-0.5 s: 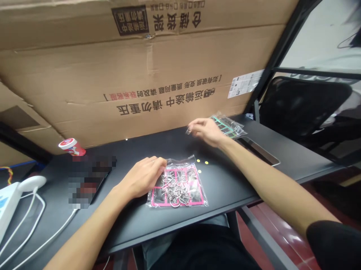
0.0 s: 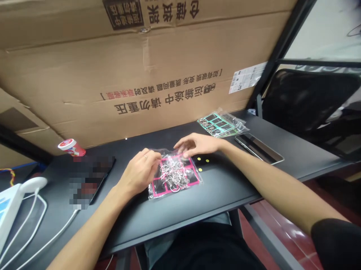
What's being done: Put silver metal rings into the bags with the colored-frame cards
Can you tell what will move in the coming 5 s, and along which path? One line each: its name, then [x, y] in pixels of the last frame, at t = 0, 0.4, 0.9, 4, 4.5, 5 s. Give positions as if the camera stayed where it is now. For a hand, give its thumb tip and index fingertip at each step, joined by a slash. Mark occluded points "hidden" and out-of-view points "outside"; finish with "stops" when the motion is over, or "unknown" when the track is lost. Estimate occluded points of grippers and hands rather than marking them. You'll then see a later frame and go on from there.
clear bag with pink-frame card: [174, 175] [176, 167] [174, 159] [210, 123] stops
bunch of silver metal rings: [174, 176] [178, 172] [174, 164] hidden hidden hidden
left hand: [158, 161]/[161, 162] [157, 158]/[151, 146] [154, 156]/[152, 150] unknown
right hand: [182, 155]/[174, 149] [182, 144]/[177, 143] [186, 138]/[184, 139] [170, 160]/[167, 152] [170, 161]/[165, 152] [168, 161]/[163, 153]

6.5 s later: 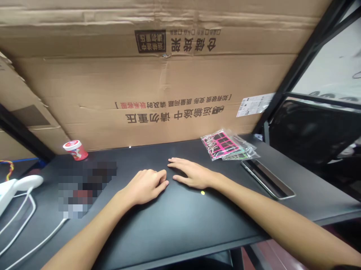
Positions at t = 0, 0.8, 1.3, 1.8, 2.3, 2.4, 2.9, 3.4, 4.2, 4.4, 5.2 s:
clear bag with pink-frame card: [220, 144] [220, 144] [220, 144] [220, 144] [220, 144] [220, 144] [219, 144] [220, 146] [176, 182] [175, 184] [171, 181]
bunch of silver metal rings: hidden hidden hidden hidden hidden hidden hidden hidden [165, 186] [164, 187] [172, 188]
left hand: [167, 182]/[159, 185] [167, 182]/[160, 185] [167, 182]/[160, 185] [167, 182]/[161, 186] [167, 183]/[161, 186] [167, 182]/[159, 185] [167, 181]/[160, 185] [167, 181]/[160, 185] [162, 168]/[160, 163] [162, 167]/[161, 161] [163, 169]/[163, 163]

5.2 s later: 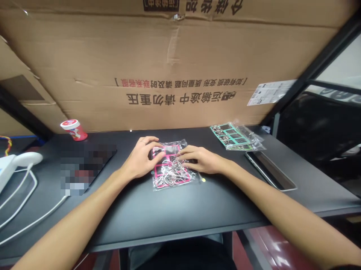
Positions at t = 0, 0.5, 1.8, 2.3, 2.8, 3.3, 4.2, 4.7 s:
clear bag with pink-frame card: [173, 166] [168, 167] [181, 164] [177, 165] [180, 165] [179, 166] [181, 166] [183, 166]
left hand: [163, 155]/[163, 149] [171, 168]/[171, 165] [168, 163]/[167, 165] stops
right hand: [183, 167]/[176, 163] [186, 168]/[179, 165] [197, 145]/[192, 143] [186, 166]/[182, 167] [195, 147]/[191, 145] [187, 165]/[186, 162] [186, 164]/[182, 157] [189, 155]/[190, 158]

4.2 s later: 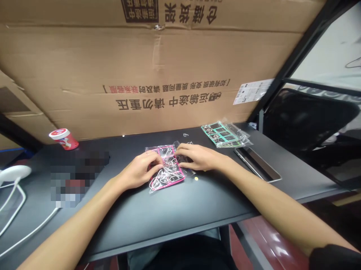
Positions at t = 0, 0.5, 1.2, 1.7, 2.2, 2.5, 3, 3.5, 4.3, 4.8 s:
right hand: [179, 165]/[175, 159] [182, 156]/[183, 159] [185, 169]/[184, 168] [192, 146]/[189, 146] [177, 166]/[174, 167] [181, 161]/[179, 157] [185, 145]/[185, 145] [180, 167]/[174, 162] [180, 171]/[176, 168] [183, 170]/[178, 171]

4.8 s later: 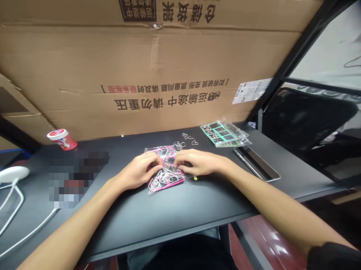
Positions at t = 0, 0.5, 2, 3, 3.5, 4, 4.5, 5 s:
bunch of silver metal rings: [167, 176] [167, 176] [169, 169] [179, 157] [187, 142] [187, 138] stops
right hand: [182, 170]/[177, 171] [180, 171]/[179, 167] [178, 168]/[177, 167] [182, 152]/[178, 147] [193, 132]/[192, 128] [190, 136]/[189, 135] [182, 170]/[178, 167] [181, 163]/[177, 160]

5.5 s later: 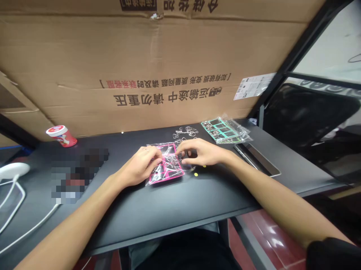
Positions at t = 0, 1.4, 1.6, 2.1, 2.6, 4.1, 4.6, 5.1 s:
right hand: [183, 164]/[175, 158] [182, 149]/[178, 144] [180, 148]/[179, 149] [185, 165]/[180, 158] [192, 161]/[186, 161] [179, 159]/[175, 155] [183, 161]/[177, 158] [182, 154]/[181, 151]

